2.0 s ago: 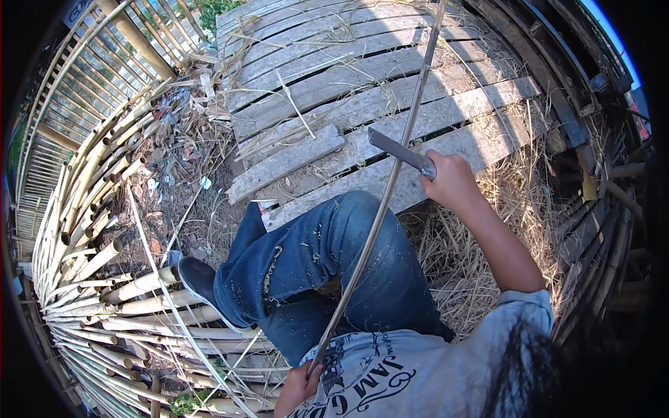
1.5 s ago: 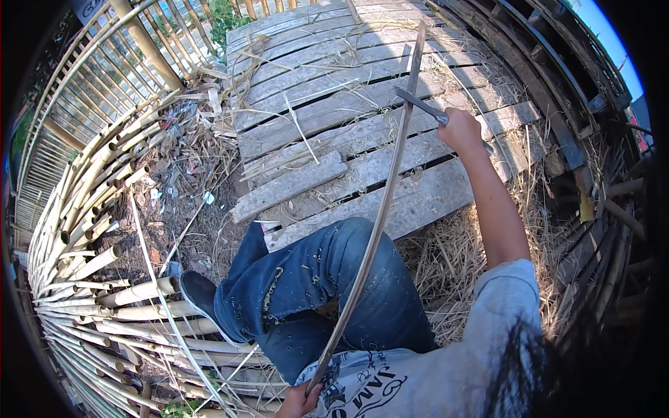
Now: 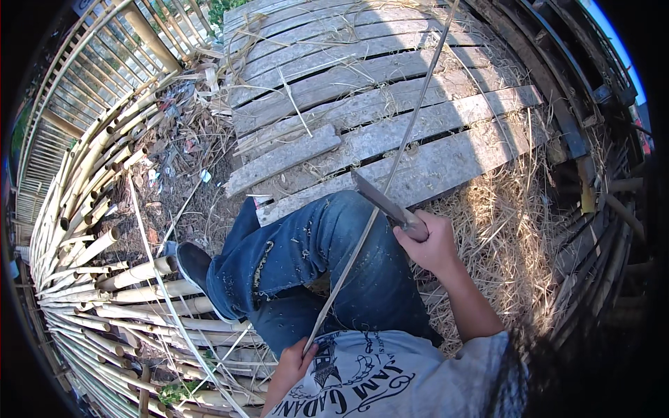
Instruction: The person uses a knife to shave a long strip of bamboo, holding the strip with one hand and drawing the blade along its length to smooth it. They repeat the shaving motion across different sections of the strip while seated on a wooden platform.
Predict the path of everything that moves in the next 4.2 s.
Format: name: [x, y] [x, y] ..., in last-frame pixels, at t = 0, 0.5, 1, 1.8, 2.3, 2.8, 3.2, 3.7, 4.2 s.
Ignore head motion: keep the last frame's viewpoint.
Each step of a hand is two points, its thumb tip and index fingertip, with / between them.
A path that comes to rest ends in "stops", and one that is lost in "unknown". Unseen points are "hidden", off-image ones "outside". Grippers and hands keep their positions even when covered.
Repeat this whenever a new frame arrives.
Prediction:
long bamboo strip: [393, 169] [408, 180] [409, 184] [407, 180] [409, 182] [390, 181] [385, 185] [368, 188] [364, 168]
metal-handled knife: [397, 213] [399, 229] [435, 179] [418, 216] [461, 111] [441, 126] [393, 201] [393, 160] [430, 177]
left hand: [317, 345]/[313, 347] [317, 348]/[309, 349] [315, 355]/[310, 353] [312, 358]/[308, 357] [317, 358]/[313, 358] [313, 359]/[312, 360] [312, 362]/[309, 364] [316, 357]/[312, 360] [305, 358]/[308, 362]
right hand: [399, 229]/[416, 232] [422, 235]/[430, 227] [451, 197]/[461, 195] [442, 215]/[451, 211] [473, 145]/[480, 147] [453, 151]/[460, 154] [415, 200]/[421, 191] [419, 162]/[423, 150] [447, 198]/[453, 194]

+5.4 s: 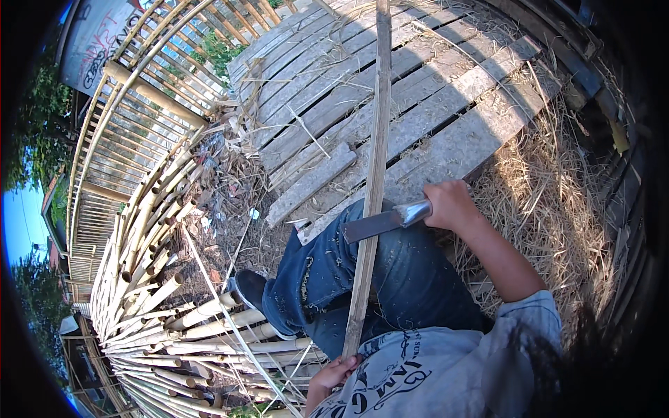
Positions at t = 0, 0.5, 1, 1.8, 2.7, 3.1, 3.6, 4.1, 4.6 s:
long bamboo strip: [377, 167] [368, 171] [369, 181] [369, 168] [347, 167] [355, 162] [309, 150] [356, 94] [369, 109]
metal-handled knife: [397, 217] [431, 137] [400, 81] [413, 92] [377, 129] [420, 125] [422, 165] [387, 222] [384, 210]
left hand: [354, 356]/[357, 366] [352, 362]/[358, 372] [357, 365]/[367, 370] [356, 364]/[356, 374] [350, 360]/[352, 373] [351, 355]/[353, 368] [340, 305]/[341, 321] [352, 273]/[358, 280] [352, 285]/[352, 291]
right hand: [428, 211]/[431, 200] [447, 150]/[453, 145] [429, 99]/[435, 97] [435, 107]/[442, 104] [411, 133]/[415, 128] [432, 152]/[442, 155] [409, 193]/[416, 204] [389, 251]/[390, 252] [381, 246]/[388, 245]

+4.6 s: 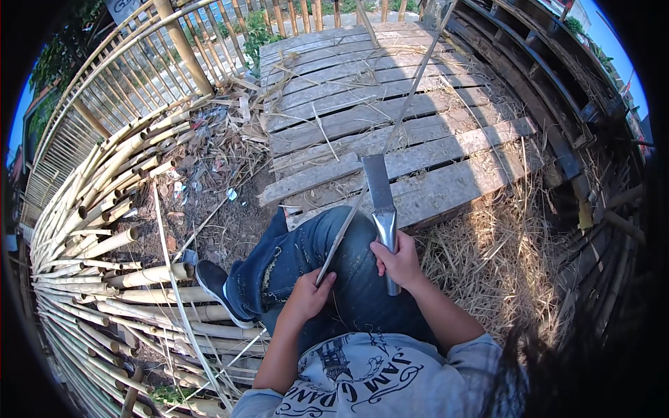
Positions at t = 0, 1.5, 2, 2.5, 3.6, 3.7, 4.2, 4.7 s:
long bamboo strip: [395, 131] [394, 142] [400, 147] [416, 137] [410, 146] [408, 144] [406, 156] [388, 159]
metal-handled knife: [384, 213] [403, 187] [436, 152] [439, 163] [413, 201] [445, 168] [431, 173] [418, 185]
left hand: [334, 275]/[330, 282] [310, 299]/[299, 312] [307, 302]/[295, 312] [309, 310]/[301, 318] [325, 322]/[310, 332] [324, 321]/[309, 329] [320, 311]/[301, 318] [320, 314]/[300, 321]
right hand: [373, 242]/[379, 244] [425, 212]/[424, 204] [433, 198]/[436, 194] [441, 197]/[447, 195] [438, 223]/[441, 218] [446, 211]/[446, 207] [429, 195]/[439, 191] [424, 207]/[426, 210]

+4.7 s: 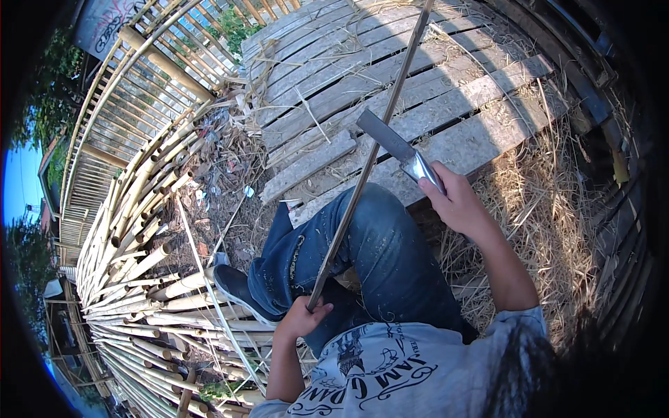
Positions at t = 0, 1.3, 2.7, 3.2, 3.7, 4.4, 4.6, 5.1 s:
long bamboo strip: [382, 131] [379, 136] [382, 127] [381, 133] [388, 129] [385, 134] [382, 143] [374, 147]
metal-handled knife: [411, 159] [379, 209] [388, 191] [388, 196] [388, 204] [406, 188] [398, 205] [404, 183]
left hand: [332, 307]/[312, 315] [339, 305]/[319, 312] [342, 313]/[322, 316] [347, 314]/[325, 318] [350, 312]/[329, 319] [356, 309]/[335, 317] [358, 308]/[336, 318] [360, 301]/[341, 310]
right hand: [420, 185]/[426, 185] [398, 220]/[412, 213] [402, 202]/[415, 198] [401, 209]/[410, 204] [402, 210]/[412, 207] [412, 213]/[412, 209] [407, 228]/[412, 227] [402, 205]/[405, 202]

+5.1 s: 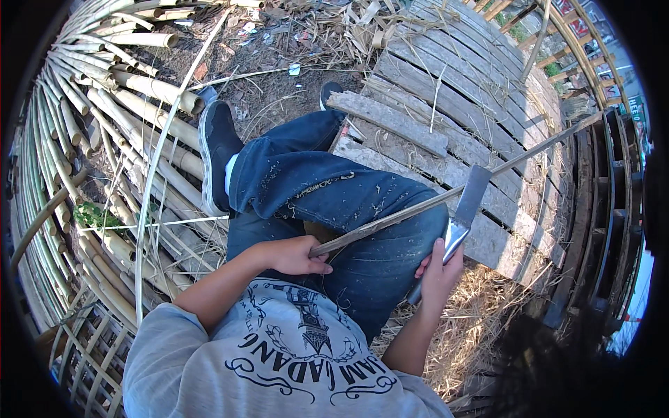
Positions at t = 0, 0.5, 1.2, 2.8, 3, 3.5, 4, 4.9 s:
long bamboo strip: [470, 185] [481, 205] [485, 206] [455, 190] [457, 190] [456, 195] [450, 201] [453, 205]
metal-handled knife: [457, 227] [454, 229] [460, 234] [438, 229] [500, 195] [491, 206] [486, 224] [476, 233]
left hand: [329, 270]/[304, 263] [313, 237]/[306, 228] [312, 229]/[310, 221] [334, 278]/[329, 268] [330, 283]/[325, 272] [296, 277]/[297, 269] [285, 277]/[290, 258] [285, 275]/[292, 259]
right hand: [442, 239]/[439, 237] [438, 242]/[436, 239] [444, 243]/[439, 244] [461, 237]/[468, 232] [492, 216]/[496, 214] [472, 226]/[476, 230] [470, 235]/[469, 238] [461, 244]/[460, 250]

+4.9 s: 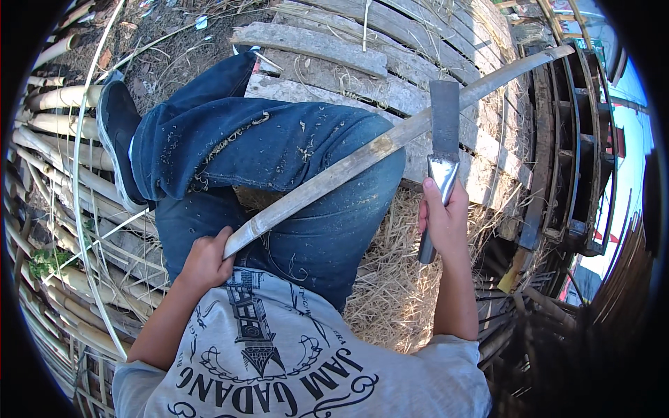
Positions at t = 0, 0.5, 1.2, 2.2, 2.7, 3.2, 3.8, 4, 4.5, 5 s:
long bamboo strip: [406, 132] [403, 133] [397, 137] [370, 134] [378, 126] [410, 123] [411, 132] [413, 139] [423, 137] [419, 132]
metal-handled knife: [443, 163] [447, 158] [434, 167] [341, 208] [337, 204] [342, 201] [351, 201] [385, 198] [413, 185] [388, 180]
left hand: [229, 254]/[231, 233] [228, 255]/[229, 236] [228, 254]/[229, 238] [232, 244]/[231, 234] [237, 241]/[231, 233] [242, 219]/[234, 211] [235, 210]/[229, 203] [237, 206]/[231, 199] [239, 197]/[234, 192] [238, 196]/[235, 191]
right hand: [427, 177]/[425, 185] [428, 177]/[426, 184] [419, 180]/[417, 187] [331, 229]/[343, 230] [330, 228]/[342, 228] [329, 225]/[341, 222] [346, 224]/[354, 215] [370, 217]/[377, 210] [387, 203]/[394, 196] [387, 196]/[386, 197]

